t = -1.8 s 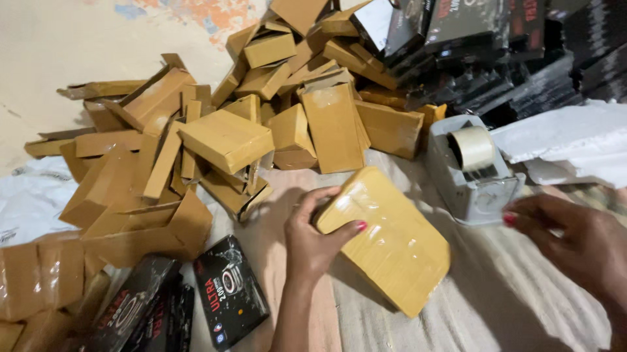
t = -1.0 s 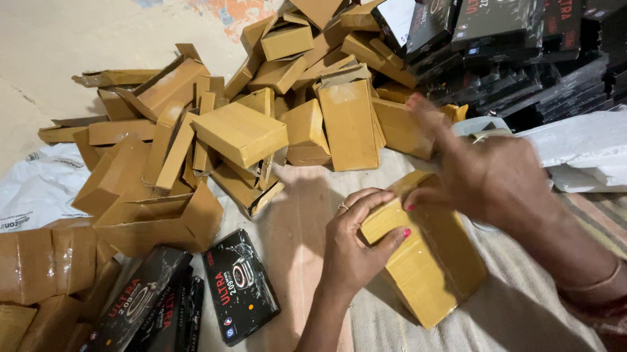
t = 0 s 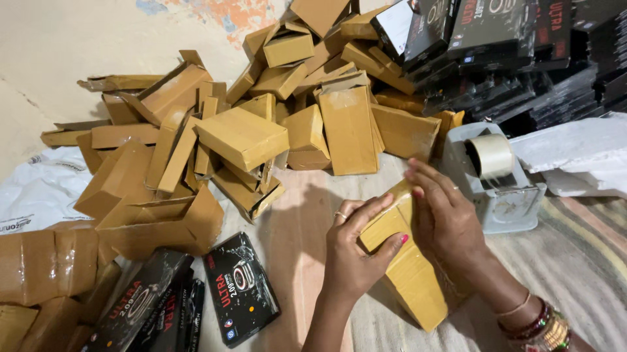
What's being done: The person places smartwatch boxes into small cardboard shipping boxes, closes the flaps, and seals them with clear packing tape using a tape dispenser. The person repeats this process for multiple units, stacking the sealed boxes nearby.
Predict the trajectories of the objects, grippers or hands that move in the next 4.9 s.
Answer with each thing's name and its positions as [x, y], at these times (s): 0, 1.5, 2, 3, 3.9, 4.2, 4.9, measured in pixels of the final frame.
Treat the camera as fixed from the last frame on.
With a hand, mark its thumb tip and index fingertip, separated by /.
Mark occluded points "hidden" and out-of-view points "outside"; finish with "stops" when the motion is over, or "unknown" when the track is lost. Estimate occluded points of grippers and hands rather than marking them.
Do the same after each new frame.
yellow cardboard shipping box: [413, 254] [365, 254] [352, 240] [331, 256] [316, 268] [317, 267] [361, 272]
left hand: [401, 238]/[388, 198] [408, 254]/[409, 237] [359, 212]/[354, 188] [339, 227]/[319, 217] [289, 222]/[292, 214] [314, 232]/[301, 216] [325, 250]/[302, 250]
right hand: [414, 192]/[411, 175] [518, 200]/[520, 201] [554, 225]/[553, 218] [356, 227]/[390, 147] [323, 224]/[316, 216] [327, 219]/[316, 204] [336, 261]/[336, 226]

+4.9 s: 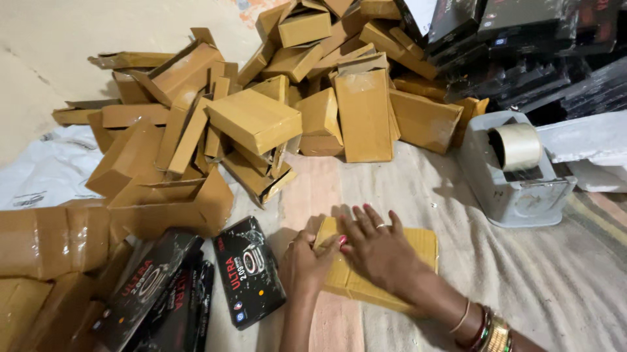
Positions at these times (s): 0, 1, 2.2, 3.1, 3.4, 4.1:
yellow cardboard shipping box: [374, 262] [382, 235] [376, 226] outside outside outside
taped yellow cardboard box: [22, 313] [22, 313] [22, 313] [22, 313] [22, 313] outside
left hand: [338, 238]/[313, 239] [300, 234]/[311, 227] [330, 221]/[315, 210] [265, 323]/[256, 317] [216, 350]/[195, 349] outside
right hand: [348, 250]/[349, 215] [438, 248]/[428, 230] [395, 259]/[395, 196] outside outside [8, 298]/outside

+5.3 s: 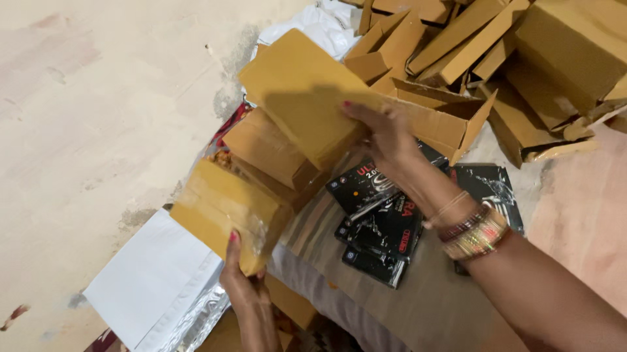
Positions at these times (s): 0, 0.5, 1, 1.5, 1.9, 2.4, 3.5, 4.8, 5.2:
yellow cardboard shipping box: [309, 98] [435, 124] [331, 80] [274, 71] [279, 88] stops
taped yellow cardboard box: [227, 212] [229, 155] [259, 143] [256, 132] [278, 169] stops
taped brown cardboard box: hidden hidden hidden hidden outside outside [225, 137] [230, 131] [224, 131]
left hand: [234, 233]/[241, 228] [229, 174]/[209, 176] [259, 151]/[218, 151] [258, 142]/[221, 142] [242, 260]/[217, 259] [287, 289]/[255, 292] [203, 131]/[208, 138] [201, 128]/[194, 118] [174, 152]/[181, 155]
right hand: [353, 107]/[349, 103] [491, 148]/[482, 144] [377, 88]/[383, 59] [299, 67]/[336, 40] [344, 149]/[355, 117] [437, 189]/[441, 164] [473, 187]/[476, 169] [463, 196]/[466, 179] [474, 189]/[477, 171]

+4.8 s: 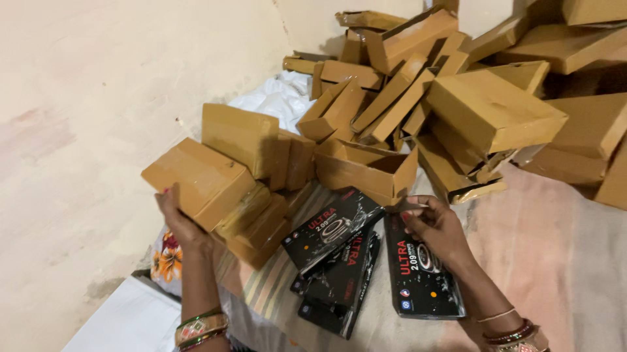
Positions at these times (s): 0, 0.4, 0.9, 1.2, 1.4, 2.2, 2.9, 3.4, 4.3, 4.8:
taped brown cardboard box: [198, 183] [193, 183] [204, 171] [193, 182] [194, 189] stops
black smartwatch box: [423, 264] [423, 264] [423, 264] [423, 264] [423, 264] [428, 266] [622, 236] [613, 247] [574, 257] [580, 259]
left hand: [171, 184]/[166, 175] [147, 208]/[155, 209] [191, 188]/[173, 188] [163, 205]/[165, 193] [159, 211]/[148, 201] [435, 260]/[389, 243] [586, 212]/[567, 194] [563, 235]/[561, 217] [503, 200]/[540, 199] [531, 209]/[520, 186]
right hand: [405, 216]/[406, 201] [411, 209]/[413, 194] [407, 213]/[410, 197] [407, 211]/[416, 187] [386, 209]/[384, 175] [467, 278]/[472, 254] outside/[622, 229] outside [622, 293]/[586, 251] [584, 262]/[572, 231]

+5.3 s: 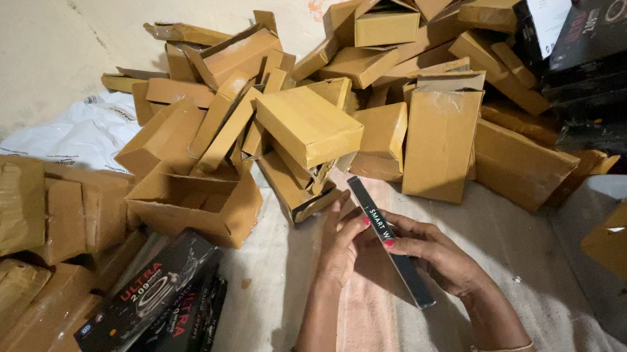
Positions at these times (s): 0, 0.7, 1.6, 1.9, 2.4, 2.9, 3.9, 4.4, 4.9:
black smartwatch box: [390, 242] [377, 246] [382, 234] [381, 231] [381, 229] [388, 225] [364, 243] [384, 263] [326, 241]
open cardboard box with white padding: [607, 244] [607, 244] [607, 244] [607, 244] [607, 244] [607, 244] [607, 244] [607, 244] [500, 237]
left hand: [364, 219]/[350, 190] [335, 212]/[348, 207] [320, 214]/[331, 201] [320, 215]/[328, 201] [321, 219]/[332, 192] [327, 218]/[337, 200] [332, 207]/[335, 189] [363, 221]/[362, 212] [288, 214]/[297, 199]
right hand: [389, 246]/[379, 221] [401, 231]/[391, 212] [436, 210]/[415, 208] [433, 214]/[412, 208] [440, 224]/[407, 197] [443, 222]/[414, 198] [370, 287]/[362, 213] [451, 230]/[463, 200] unknown

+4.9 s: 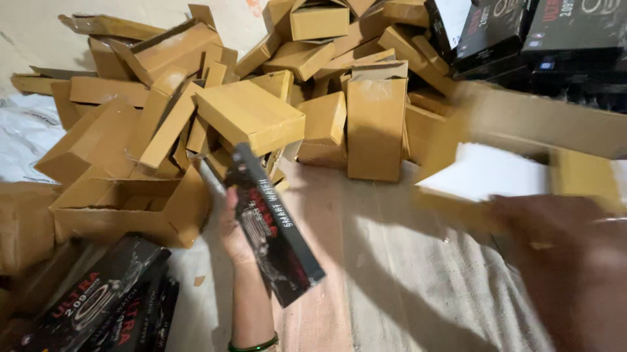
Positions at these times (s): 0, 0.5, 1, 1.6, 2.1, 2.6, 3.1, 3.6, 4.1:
black smartwatch box: [274, 227] [256, 223] [369, 194] [565, 120] [501, 161] [431, 155] [427, 251] [421, 250] [413, 250]
open cardboard box with white padding: [412, 197] [372, 205] [372, 205] [387, 231] [405, 255] [415, 266] [436, 281] [423, 264] [418, 266]
left hand: [233, 204]/[242, 188] [205, 195]/[223, 179] [318, 165]/[318, 146] [435, 292]/[394, 253] [419, 329]/[432, 257] outside/[496, 312] [392, 299]/[382, 289] [357, 267]/[338, 249] [385, 288]/[364, 247]

